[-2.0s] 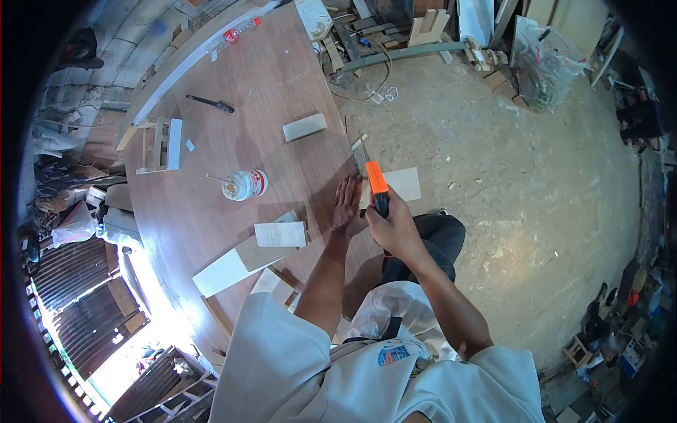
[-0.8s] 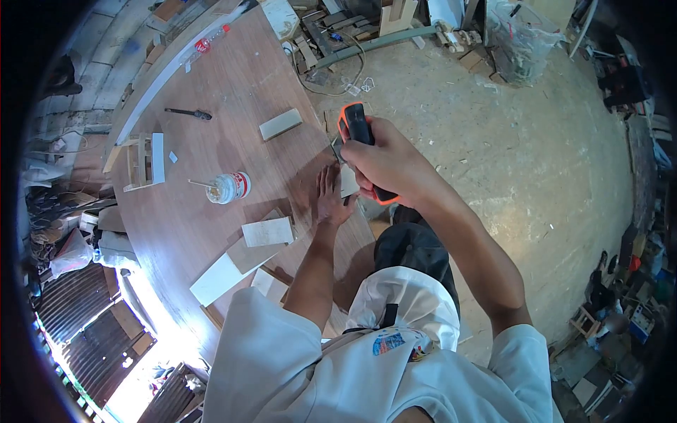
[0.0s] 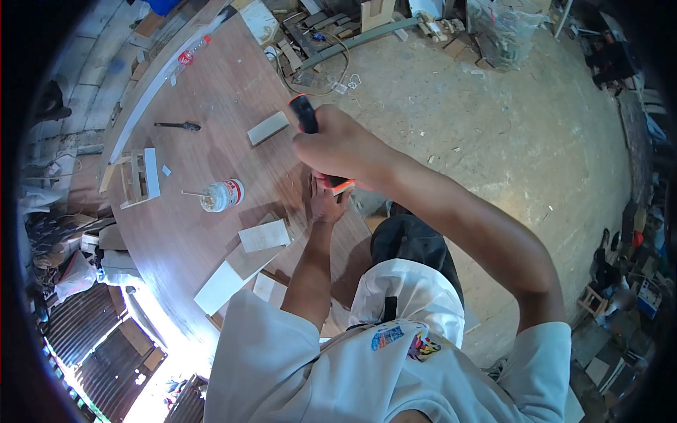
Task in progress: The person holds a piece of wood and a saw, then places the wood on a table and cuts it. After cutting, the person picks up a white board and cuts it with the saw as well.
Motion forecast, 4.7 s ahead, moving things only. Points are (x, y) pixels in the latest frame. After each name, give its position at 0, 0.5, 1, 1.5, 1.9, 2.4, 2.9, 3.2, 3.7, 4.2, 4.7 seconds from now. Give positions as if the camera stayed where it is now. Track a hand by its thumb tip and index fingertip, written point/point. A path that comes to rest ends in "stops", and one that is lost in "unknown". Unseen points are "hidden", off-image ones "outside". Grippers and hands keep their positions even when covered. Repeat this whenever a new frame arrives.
hand saw with orange and black handle: (305, 116) (280, 110) (320, 109) (310, 118) (321, 118) (309, 134) (308, 109) (314, 110) (312, 116) (317, 110) (325, 120)
right hand: (300, 145)/(306, 143) (280, 138)/(282, 139) (308, 132)/(312, 130) (303, 131)/(304, 135) (314, 132)/(314, 136) (295, 118)/(295, 119) (302, 133)/(305, 130) (308, 134)/(312, 131) (304, 140)/(308, 138) (310, 134)/(313, 132) (314, 138)/(316, 140)

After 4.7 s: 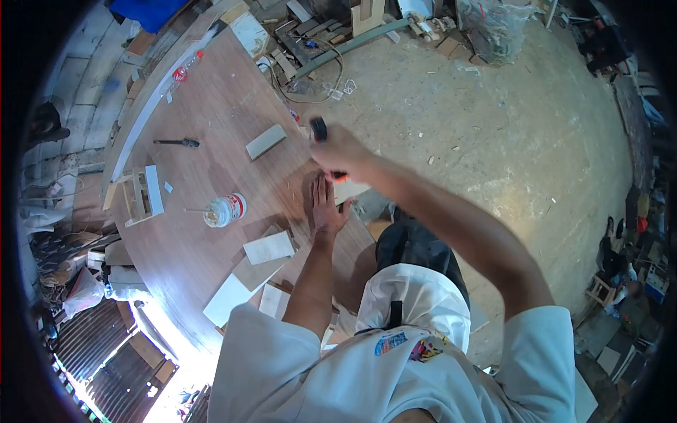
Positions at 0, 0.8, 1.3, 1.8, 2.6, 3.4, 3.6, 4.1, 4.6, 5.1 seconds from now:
hand saw with orange and black handle: (319, 133) (322, 133) (324, 160) (332, 155) (403, 178) (405, 152) (374, 154) (350, 170) (331, 167) (323, 154)
pale rectangular wooden board: (350, 189) (352, 183) (359, 169) (370, 168) (353, 176) (352, 174) (350, 175) (363, 166) (366, 166) (337, 193)
right hand: (310, 152)/(312, 154) (315, 150)/(316, 150) (325, 184)/(326, 180) (331, 179)/(334, 176) (403, 221)/(406, 225) (404, 205)/(406, 181) (383, 205)/(381, 181) (357, 216)/(355, 200) (331, 198)/(330, 186) (319, 173)/(322, 166)

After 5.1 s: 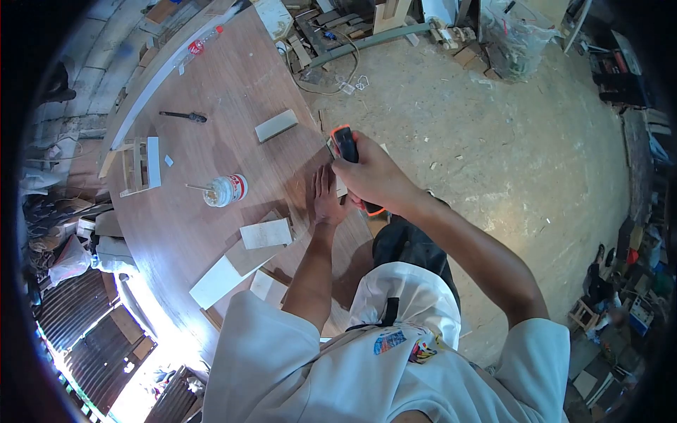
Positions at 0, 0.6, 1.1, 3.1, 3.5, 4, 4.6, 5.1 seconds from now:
hand saw with orange and black handle: (342, 145) (350, 172) (349, 191) (355, 199) (350, 192) (349, 177) (346, 176) (354, 190)
pale rectangular wooden board: (342, 186) (367, 169) (365, 174) hidden hidden hidden (366, 166) (363, 165)
left hand: (351, 194)/(331, 165) (340, 186)/(332, 165) (338, 176)/(330, 165) unknown
right hand: (336, 163)/(339, 157) (349, 206)/(355, 205) (347, 227)/(351, 224) (354, 230)/(359, 230) (349, 219)/(354, 220) (350, 206)/(353, 206) (346, 205)/(349, 206) (354, 216)/(358, 215)

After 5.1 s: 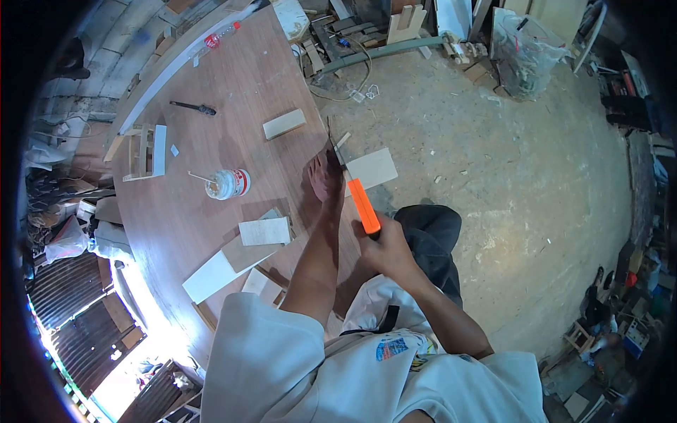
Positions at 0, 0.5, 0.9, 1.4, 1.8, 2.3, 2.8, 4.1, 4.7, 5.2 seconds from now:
hand saw with orange and black handle: (357, 190) (351, 170) (355, 165) (355, 172) (359, 166) (364, 156) (350, 163) (358, 186) (368, 212) (365, 199)
pale rectangular wooden board: (367, 170) (371, 171) (377, 177) (376, 172) (382, 178) (392, 174) (378, 172) (374, 178) stops
left hand: (337, 159)/(332, 149) (339, 158)/(333, 148) (337, 160)/(333, 152) (338, 157)/(334, 150) (340, 161)/(338, 153) (340, 161)/(336, 153) (337, 164)/(328, 159) (335, 163)/(332, 163) (335, 162)/(333, 164) (340, 167)/(338, 166)
right hand: (355, 216)/(359, 217) (352, 200)/(354, 202) (351, 190)/(354, 196) (350, 201)/(353, 202) (353, 191)/(357, 197) (354, 173)/(360, 180) (349, 191)/(355, 180) (361, 230)/(362, 218) (371, 260)/(371, 244) (368, 246)/(370, 234)

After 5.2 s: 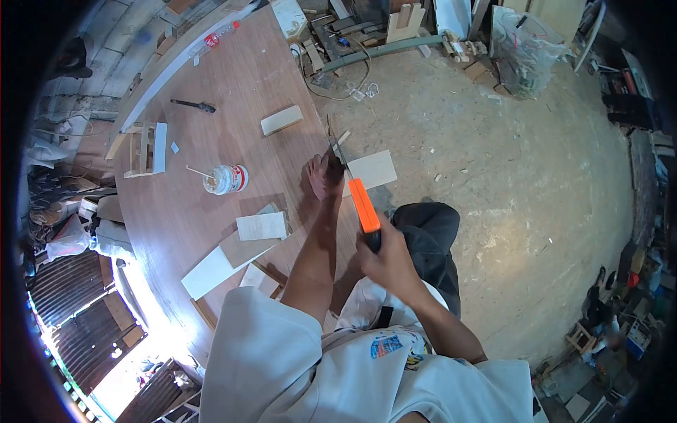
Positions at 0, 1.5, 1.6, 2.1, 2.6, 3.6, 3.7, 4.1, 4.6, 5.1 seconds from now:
hand saw with orange and black handle: (358, 190) (352, 172) (356, 175) (363, 202) (379, 200) (361, 199) (359, 197) (358, 196) (359, 200) (358, 190)
pale rectangular wooden board: (366, 171) (375, 177) (378, 179) (370, 175) (361, 174) (367, 173) stops
right hand: (360, 237)/(363, 225) (353, 211)/(356, 197) (355, 217)/(358, 203) (360, 248)/(362, 245) (369, 252)/(374, 249) (368, 251)/(372, 234) (366, 253)/(372, 232) (362, 247)/(369, 231) (361, 248)/(368, 236) (362, 240)/(366, 227)

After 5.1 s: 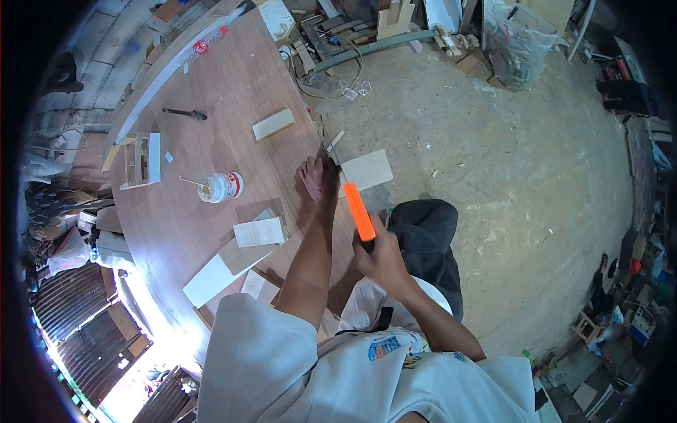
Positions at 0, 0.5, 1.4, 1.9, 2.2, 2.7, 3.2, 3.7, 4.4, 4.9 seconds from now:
hand saw with orange and black handle: (352, 194) (354, 197) (348, 183) (353, 202) (352, 200) (347, 198) (347, 194) (351, 207) (349, 209) (337, 186)
right hand: (359, 243)/(362, 231) (362, 244)/(361, 230) (358, 234)/(357, 221) (360, 245)/(362, 230) (358, 245)/(360, 230) (358, 248)/(360, 231) (355, 246)/(357, 229) (355, 252)/(358, 237) (356, 253)/(358, 241) (349, 235)/(349, 219)

